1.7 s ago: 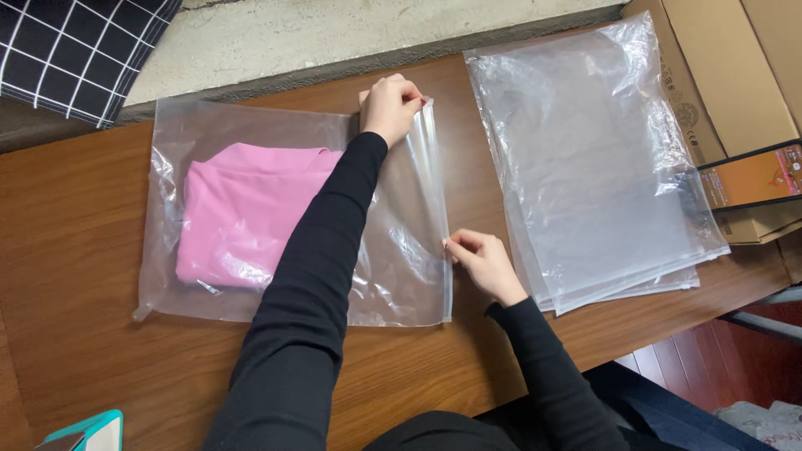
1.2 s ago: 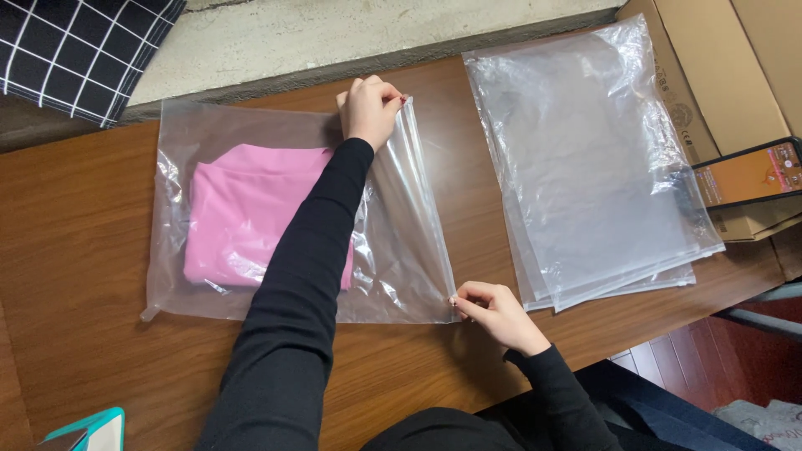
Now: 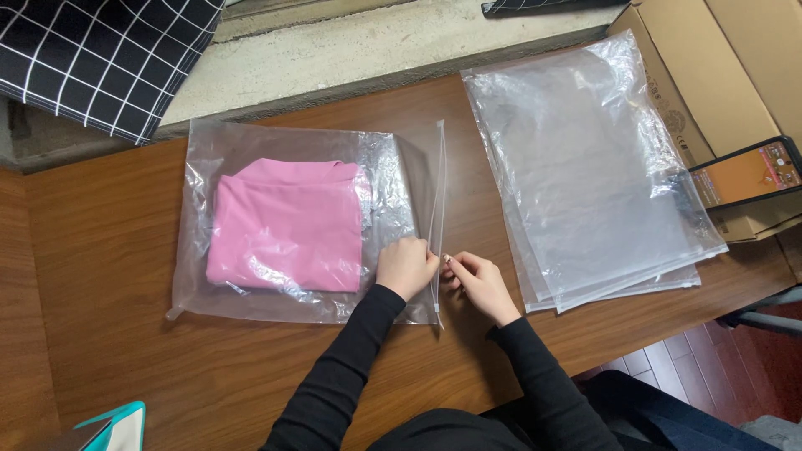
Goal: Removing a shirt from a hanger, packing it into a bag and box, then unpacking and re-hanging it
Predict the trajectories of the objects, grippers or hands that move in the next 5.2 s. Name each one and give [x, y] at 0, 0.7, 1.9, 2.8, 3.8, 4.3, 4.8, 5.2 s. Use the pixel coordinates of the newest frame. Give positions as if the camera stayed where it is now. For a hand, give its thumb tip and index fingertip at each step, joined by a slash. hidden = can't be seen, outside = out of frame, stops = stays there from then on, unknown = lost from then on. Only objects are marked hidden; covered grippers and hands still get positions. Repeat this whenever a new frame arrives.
pink long-sleeved shirt: [286, 227] [286, 227] [294, 238] [344, 232] [419, 230] [496, 272] [510, 288] [502, 296]
clear plastic zip bag: [313, 225] [322, 229] [340, 239] [329, 244] [307, 239] [303, 238] [270, 241] [266, 246]
left hand: [429, 255]/[421, 260] [429, 262]/[421, 261] [213, 233]/[208, 216] [226, 233]/[212, 221] [304, 222]/[271, 199] [284, 220]/[255, 195] [239, 219]/[190, 200] [238, 316]/[204, 325]
right hand: [447, 261]/[441, 272] [450, 267]/[466, 276] [326, 211]/[349, 188] [352, 218]/[376, 190] [446, 231]/[446, 199] [532, 277]/[526, 242] [529, 266]/[542, 231] [401, 198]/[419, 155]

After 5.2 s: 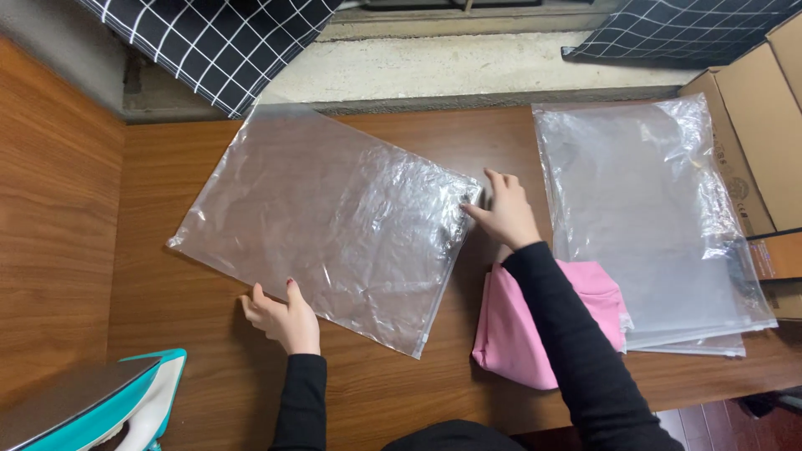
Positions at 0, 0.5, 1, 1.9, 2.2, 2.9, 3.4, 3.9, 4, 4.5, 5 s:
pink long-sleeved shirt: [533, 328] [533, 328] [533, 328] [533, 328] [539, 324] [434, 258] [438, 251] [446, 222] [446, 224] [484, 219] [442, 241]
clear plastic zip bag: [332, 225] [338, 240] [537, 167] [645, 207] [648, 217] stops
left hand: [291, 285]/[258, 287] [271, 277]/[277, 273] [439, 183]/[449, 176] [577, 202]/[551, 198] [537, 282]/[524, 262] [391, 255]/[371, 251] [367, 263]/[367, 272] [362, 286]/[367, 285] [363, 287]/[367, 284] [433, 257]/[429, 229] [375, 264]/[361, 230]
right hand: [463, 206]/[487, 170] [465, 198]/[473, 203] [707, 189]/[715, 200] [644, 267]/[668, 262] [622, 260]/[646, 248] [610, 262]/[643, 244] [389, 333]/[396, 281] [425, 296]/[410, 257] [414, 294]/[401, 257] [549, 222]/[549, 216] [539, 275]/[547, 272]

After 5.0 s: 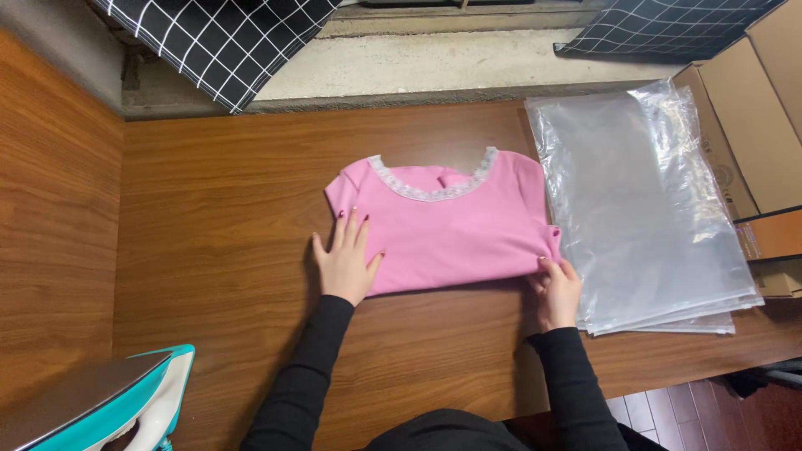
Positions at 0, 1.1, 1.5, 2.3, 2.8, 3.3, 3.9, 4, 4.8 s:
pink long-sleeved shirt: [445, 232] [404, 186] [407, 178] [409, 170] [410, 249] [414, 279] [414, 282] [414, 285] [418, 262]
left hand: [382, 254]/[368, 221] [369, 190]/[347, 159] [326, 136]/[311, 121] [278, 168]/[277, 158] [300, 385]/[306, 361] [349, 374]/[337, 359] [332, 364]/[328, 360] [336, 365]/[330, 364] [381, 233]/[385, 215]
right hand: [540, 262]/[548, 259] [436, 177]/[449, 150] [473, 124]/[487, 108] [562, 138]/[570, 133] [569, 338]/[572, 339] [526, 339]/[518, 321] [498, 332]/[500, 325] [499, 342]/[502, 336] [478, 234]/[487, 228]

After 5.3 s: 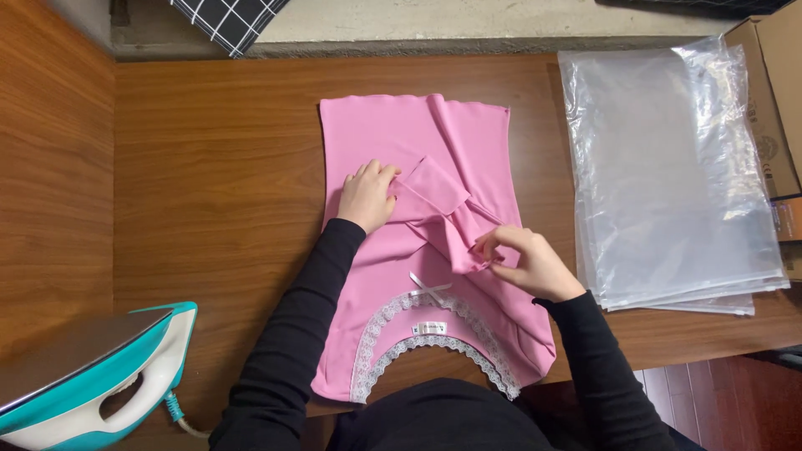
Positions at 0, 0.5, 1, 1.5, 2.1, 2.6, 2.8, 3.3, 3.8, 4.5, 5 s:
pink long-sleeved shirt: [424, 238] [425, 240] [422, 243] [428, 231] [425, 229] [421, 232] [424, 233] [425, 240] [433, 245] [426, 235] [414, 214]
left hand: [391, 198]/[396, 176] [394, 199]/[392, 189] [434, 191]/[440, 164] [408, 217]/[400, 195] [391, 195]/[388, 194] [384, 202]/[381, 194] [390, 198]/[384, 183] [415, 183]/[417, 163] [412, 188]/[417, 165] [414, 189]/[416, 165] [495, 167]/[493, 144]
right hand: [490, 269]/[485, 261] [497, 278]/[493, 267] [435, 204]/[441, 194] [519, 91]/[524, 97] [531, 105]/[546, 79] [440, 190]/[451, 176] [453, 197]/[465, 188] [473, 227]/[484, 222] [653, 275]/[660, 287] [724, 354]/[759, 358] [489, 198]/[506, 168]

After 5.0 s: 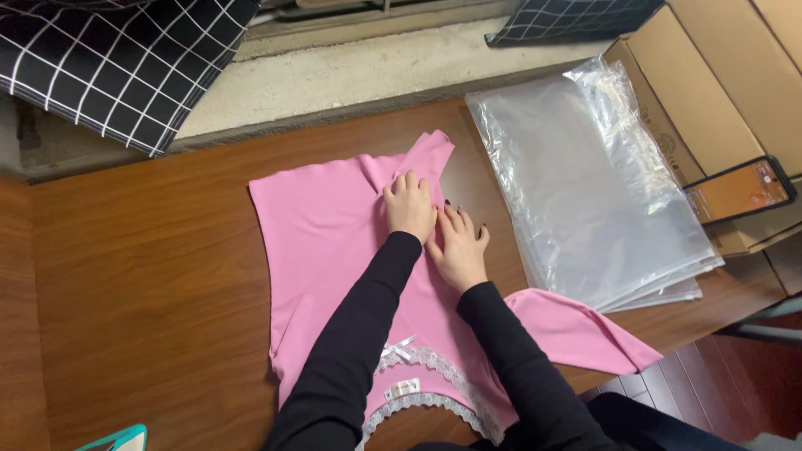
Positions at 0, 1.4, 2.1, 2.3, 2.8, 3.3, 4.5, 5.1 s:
pink long-sleeved shirt: [363, 269] [367, 286] [381, 250] [382, 239] [382, 244] [359, 244] [359, 244] [362, 260]
left hand: [431, 208]/[423, 188] [244, 312]/[196, 307] [276, 325]/[246, 295] [261, 327]/[225, 296] [332, 319]/[304, 281] [362, 241]/[334, 212] [310, 207]/[288, 176] [430, 277]/[413, 241]
right hand: [429, 240]/[438, 209] [405, 201]/[408, 170] [414, 209]/[420, 178] [404, 196]/[409, 162] [447, 294]/[450, 256] [382, 237]/[385, 201] [384, 193]/[386, 163] [534, 309]/[539, 285]

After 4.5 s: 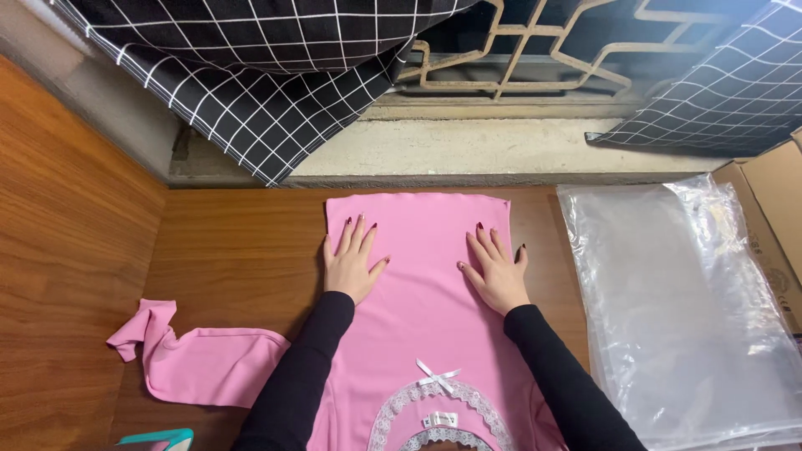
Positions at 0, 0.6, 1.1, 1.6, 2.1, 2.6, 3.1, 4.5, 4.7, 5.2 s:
pink long-sleeved shirt: [424, 313] [435, 332] [436, 344] [435, 329] [455, 334] [439, 318] [448, 320] [457, 333] stops
left hand: [388, 259]/[374, 227] [490, 360]/[480, 318] [517, 387]/[512, 341] [510, 397]/[510, 351] [498, 399]/[500, 351] [521, 397]/[533, 376] [530, 397]/[537, 374] [536, 425]/[543, 376] [545, 427]/[551, 378] [386, 372]/[363, 340]
right hand: [460, 263]/[467, 235] [600, 430]/[610, 404] outside outside [722, 415]/[727, 387] outside outside [716, 437]/[748, 424] [729, 421]/[772, 418] [540, 406]/[555, 362]

